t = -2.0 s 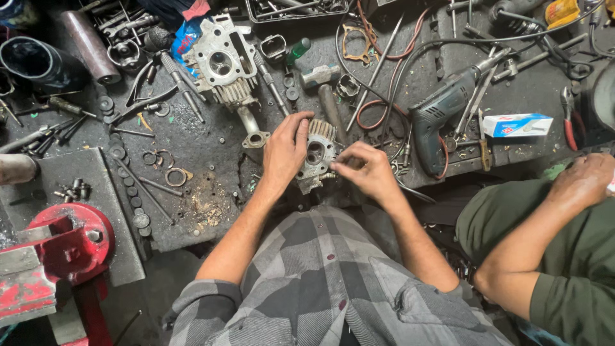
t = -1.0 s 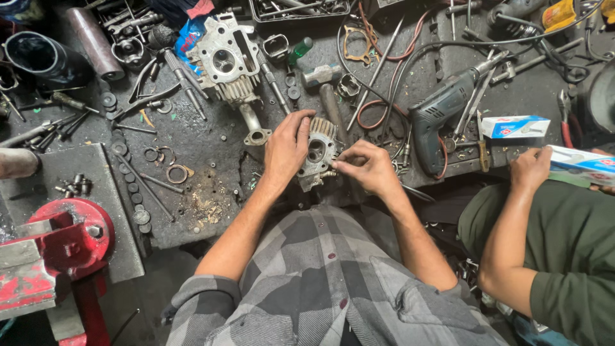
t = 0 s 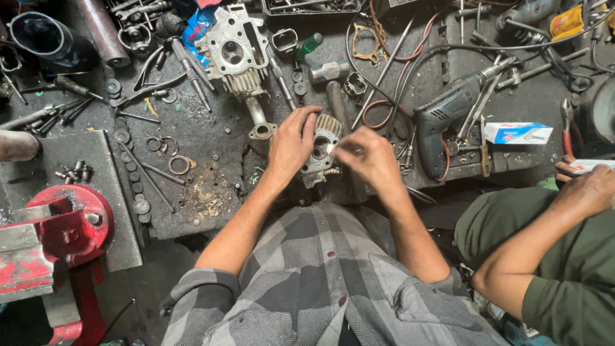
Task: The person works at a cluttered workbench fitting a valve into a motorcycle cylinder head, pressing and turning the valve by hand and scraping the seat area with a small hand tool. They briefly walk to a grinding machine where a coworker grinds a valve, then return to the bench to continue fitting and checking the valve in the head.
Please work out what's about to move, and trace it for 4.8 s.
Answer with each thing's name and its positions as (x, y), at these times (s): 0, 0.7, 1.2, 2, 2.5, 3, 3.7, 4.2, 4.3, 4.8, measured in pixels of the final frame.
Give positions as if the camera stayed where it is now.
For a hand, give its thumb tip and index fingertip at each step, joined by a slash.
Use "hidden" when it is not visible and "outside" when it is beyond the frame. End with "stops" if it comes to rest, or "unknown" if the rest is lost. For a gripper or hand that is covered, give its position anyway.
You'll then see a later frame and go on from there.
wooden-handled scraper blade: (342, 149) (341, 150) (332, 159) (336, 156) (337, 156) (337, 134) (349, 152) (341, 134) (332, 129) (331, 130)
left hand: (314, 115)/(318, 107) (313, 117)/(317, 110) (305, 129)/(316, 116) (308, 133)/(322, 119) (306, 136)/(323, 124) (316, 117)/(321, 107) stops
right hand: (334, 153)/(338, 146) (334, 152)/(343, 146) (331, 164)/(340, 159) (339, 155)/(344, 148) (337, 165)/(341, 154) (344, 140)/(350, 134) (354, 155)/(353, 146) (343, 144)/(339, 136) (338, 134)/(335, 126) (333, 140)/(331, 132)

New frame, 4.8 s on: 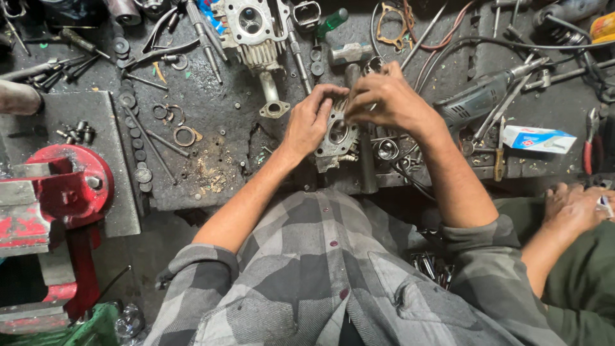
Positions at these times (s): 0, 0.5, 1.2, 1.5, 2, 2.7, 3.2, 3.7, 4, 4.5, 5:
wooden-handled scraper blade: (346, 115) (349, 117) (362, 135) (349, 145) (351, 151) (357, 155) (361, 145) (349, 157) (377, 149) (365, 131) (369, 147)
left hand: (331, 97)/(341, 87) (330, 98)/(342, 87) (330, 101)/(339, 94) (325, 109)/(339, 98) (321, 118)/(329, 111) (325, 118)/(330, 118) (324, 121)/(332, 122) (323, 123)/(332, 123) (327, 129)/(336, 125) (354, 151)/(360, 117) (363, 172)/(371, 151)
right hand: (347, 126)/(346, 118) (353, 121)/(353, 111) (353, 138)/(363, 136) (347, 145)/(357, 139) (348, 151)/(360, 153) (348, 154)/(352, 161) (355, 143)/(362, 151) (343, 155)/(351, 155) (372, 146)/(376, 151) (362, 141)/(369, 125) (371, 166)/(376, 141)

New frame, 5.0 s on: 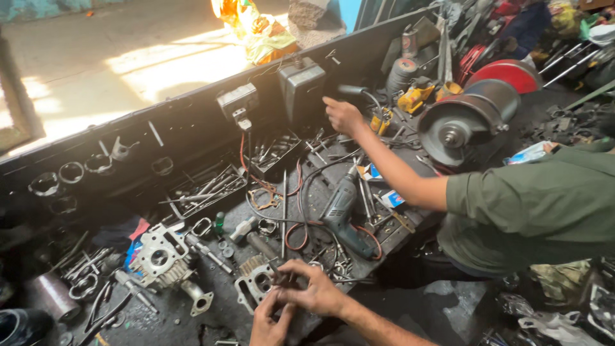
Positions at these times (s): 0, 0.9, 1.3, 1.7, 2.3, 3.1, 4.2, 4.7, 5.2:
wooden-handled scraper blade: (280, 281) (306, 303) (287, 295) (290, 303) (333, 322) outside outside outside outside
left hand: (295, 302)/(291, 282) (304, 312)/(306, 294) (282, 306)/(278, 294) (286, 308)/(284, 298) (327, 329)/(325, 319) outside outside outside outside
right hand: (281, 294)/(276, 274) (320, 298)/(317, 289) (346, 273)/(344, 267) (340, 286)/(344, 278) (381, 292)/(386, 286) (516, 332)/(518, 323) outside outside outside

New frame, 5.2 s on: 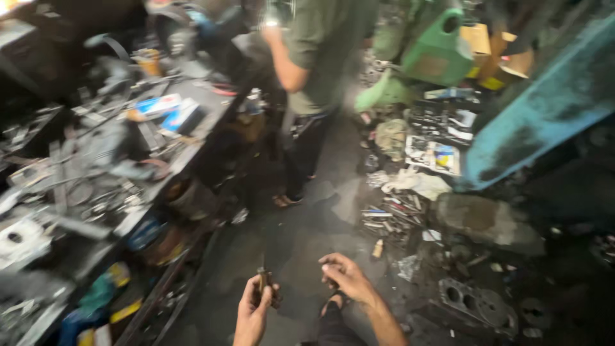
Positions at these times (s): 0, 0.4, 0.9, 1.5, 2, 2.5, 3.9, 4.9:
wooden-handled scraper blade: (262, 281) (387, 215) (420, 184) (409, 86) hidden hidden (330, 40) (264, 18)
left hand: (268, 285)/(271, 276) (390, 224)/(389, 220) (393, 188)/(390, 194) (301, 169)/(297, 174) (311, 165)/(308, 172) (325, 139)/(322, 146) (330, 130)/(324, 137) (272, 19)/(266, 22)
right hand: (326, 267)/(320, 262) (397, 218)/(379, 217) (428, 174)/(420, 173) (419, 79)/(401, 89) (388, 84)/(382, 89) (393, 79)/(388, 87) (317, 38)/(317, 43) (260, 12)/(258, 16)

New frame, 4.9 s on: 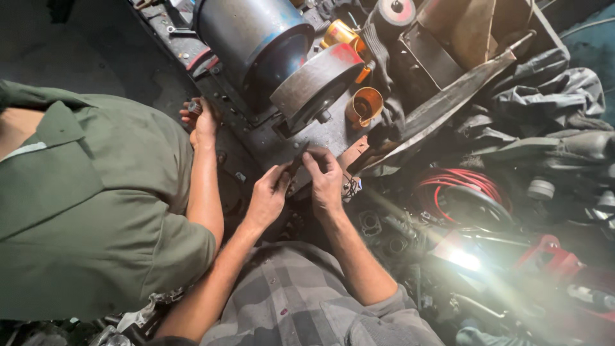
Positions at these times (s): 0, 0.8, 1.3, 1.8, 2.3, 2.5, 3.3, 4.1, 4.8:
wooden-handled scraper blade: (296, 161) (282, 147) (283, 146) stops
left hand: (289, 174)/(293, 165) (282, 152)/(283, 137) (282, 151)/(284, 138) (285, 152)/(288, 139) (288, 153)/(288, 141) (288, 160)/(285, 144) (285, 156)/(289, 140) (284, 153)/(286, 142) (289, 156)/(288, 143)
right hand: (307, 157)/(306, 152) (297, 137)/(298, 136) (297, 137)/(297, 137) (298, 137)/(297, 135) (298, 137)/(298, 135) (307, 144)/(305, 138) (299, 139)/(302, 137) (295, 137)/(296, 136) (303, 139)/(303, 136)

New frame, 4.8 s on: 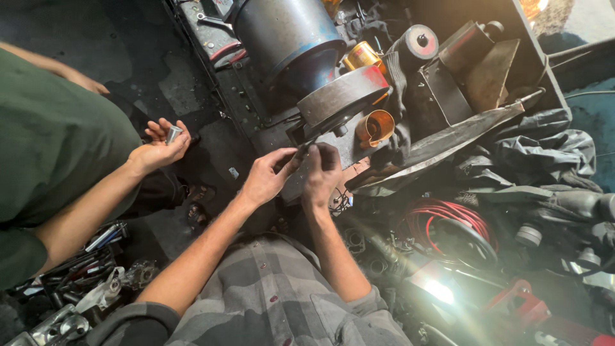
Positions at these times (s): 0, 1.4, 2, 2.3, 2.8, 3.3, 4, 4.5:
left hand: (299, 162)/(300, 149) (291, 149)/(298, 146) (294, 153)/(299, 151) (295, 156)/(298, 149) (293, 156)/(298, 149) (291, 150)/(297, 144) (293, 152)/(299, 149) (299, 170)/(301, 156)

